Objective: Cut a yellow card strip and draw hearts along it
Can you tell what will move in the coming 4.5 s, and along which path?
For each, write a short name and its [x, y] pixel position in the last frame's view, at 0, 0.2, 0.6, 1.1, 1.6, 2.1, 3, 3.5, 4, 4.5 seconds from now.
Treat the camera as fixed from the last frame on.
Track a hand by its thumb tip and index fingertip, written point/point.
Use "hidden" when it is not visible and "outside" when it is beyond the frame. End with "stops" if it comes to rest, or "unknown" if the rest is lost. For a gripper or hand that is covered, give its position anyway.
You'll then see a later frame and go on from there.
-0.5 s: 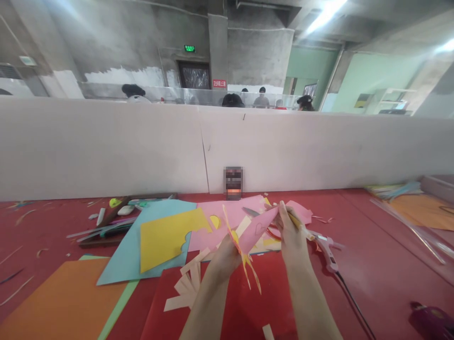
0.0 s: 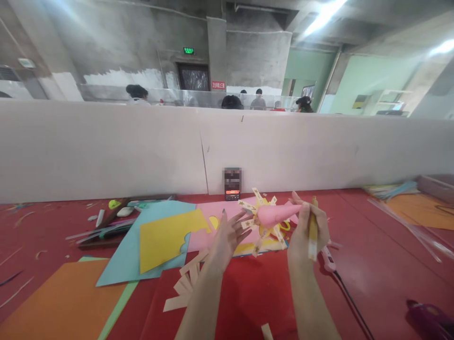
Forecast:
pink paper cone with decorated strips: [270, 216] [269, 216] [262, 218] [259, 218] [260, 214] [260, 210] [243, 202] [241, 205] [252, 219] [266, 217]
yellow marker pen: [313, 230] [302, 233] [297, 233] [299, 233] [305, 229] [303, 230] hidden hidden [277, 255] [277, 255]
left hand: [227, 210]/[246, 211] [238, 213]/[250, 213] [247, 224]/[249, 223] [253, 227]/[250, 234] [247, 222]/[247, 219] [248, 221]/[245, 225] [235, 215]/[233, 222] [232, 218]/[232, 221] [243, 225]/[232, 234] [229, 230]/[223, 220]
right hand: [303, 209]/[300, 207] [294, 211]/[294, 209] [289, 213]/[286, 209] [292, 212]/[288, 209] [298, 208]/[294, 206] [296, 209]/[289, 203] unknown

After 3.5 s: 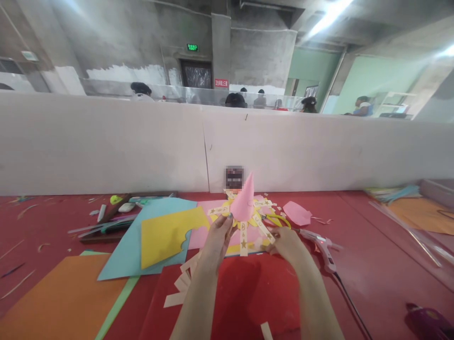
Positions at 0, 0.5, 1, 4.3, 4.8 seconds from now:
pink paper cone with decorated strips: [243, 204] [254, 219] [268, 217] [230, 209] [230, 209]
yellow card sheet with flower cutout: [169, 236] [169, 236] [169, 236] [252, 274] [247, 277]
left hand: [234, 216]/[234, 220] [245, 224]/[234, 233] [230, 228]/[224, 218] [238, 269]/[236, 257] outside

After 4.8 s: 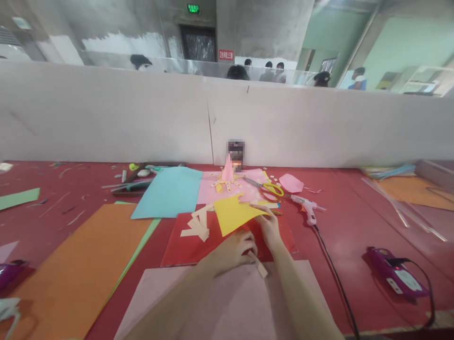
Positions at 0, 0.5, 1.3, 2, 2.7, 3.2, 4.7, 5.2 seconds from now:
yellow card sheet with flower cutout: [237, 213] [246, 213] [242, 224] [243, 223] [242, 224] [242, 228] stops
single beige paper strip: [258, 264] [236, 232] [201, 212] [202, 209] [202, 209] [201, 212] hidden hidden
left hand: [256, 261]/[256, 261] [230, 230]/[231, 231] [195, 211]/[193, 209] [198, 209]/[196, 204] [199, 210]/[200, 212] [200, 209]/[200, 210] [202, 231]/[198, 232] [192, 230]/[190, 229]
right hand: [256, 216]/[254, 207] [260, 215]/[261, 213] [260, 217]/[261, 218] stops

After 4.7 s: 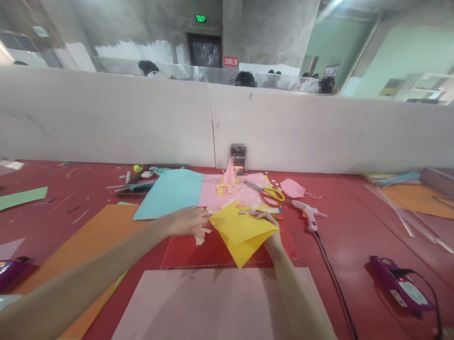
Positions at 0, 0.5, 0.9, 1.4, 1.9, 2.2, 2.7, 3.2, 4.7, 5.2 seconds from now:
yellow card sheet with flower cutout: [242, 231] [242, 232] [241, 232] [231, 227] [229, 232] [230, 238] [231, 243] [235, 246] [233, 252] [231, 245]
bunch of beige paper strips: [199, 231] [195, 232] [202, 184] [207, 188] stops
left hand: [203, 233]/[199, 234] [193, 232]/[191, 231] [205, 180]/[206, 178] [208, 198]/[210, 194] [210, 204]/[222, 209] [224, 214]/[226, 214] [226, 216]/[226, 218] [225, 218]/[220, 228] [217, 222]/[222, 226] [219, 218]/[223, 216]

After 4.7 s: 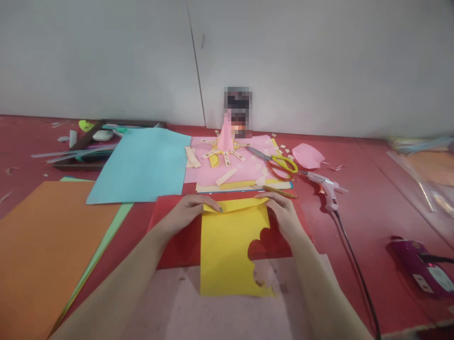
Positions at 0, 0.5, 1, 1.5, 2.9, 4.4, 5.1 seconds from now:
yellow card sheet with flower cutout: [233, 246] [231, 238] [230, 239] [229, 245] [233, 269] [238, 280] [238, 279]
left hand: [209, 206]/[216, 213] [211, 202]/[217, 198] [211, 199]/[218, 197] [209, 193]/[213, 205] [226, 219]/[225, 227] [230, 216]/[229, 224] [233, 221]/[228, 227]
right hand: [265, 203]/[258, 198] [263, 201]/[261, 200] [263, 201]/[260, 196] [266, 203]/[257, 202] [243, 210]/[244, 217] [236, 224]/[236, 229] [238, 220]/[244, 228]

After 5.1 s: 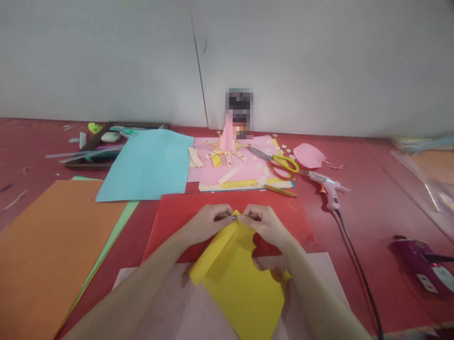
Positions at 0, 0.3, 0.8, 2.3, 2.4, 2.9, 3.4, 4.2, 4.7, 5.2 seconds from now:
yellow card sheet with flower cutout: [240, 274] [238, 275] [238, 277] [226, 277] [228, 274] [227, 270] [231, 270] [245, 256] [241, 245] [234, 237]
left hand: [235, 218]/[230, 224] [235, 218]/[229, 225] [235, 216]/[232, 223] [236, 220]/[234, 223] [236, 223]/[235, 221] [235, 219]/[227, 225] [234, 216]/[220, 226] [225, 216]/[219, 226] [218, 203]/[222, 205] [219, 199]/[221, 194]
right hand: [240, 217]/[245, 225] [239, 219]/[244, 226] [239, 224]/[243, 227] [238, 216]/[242, 222] [240, 213]/[244, 219] [245, 209]/[247, 216] [246, 207]/[249, 214] [259, 197]/[261, 204] [264, 194]/[266, 201] [264, 193]/[264, 199]

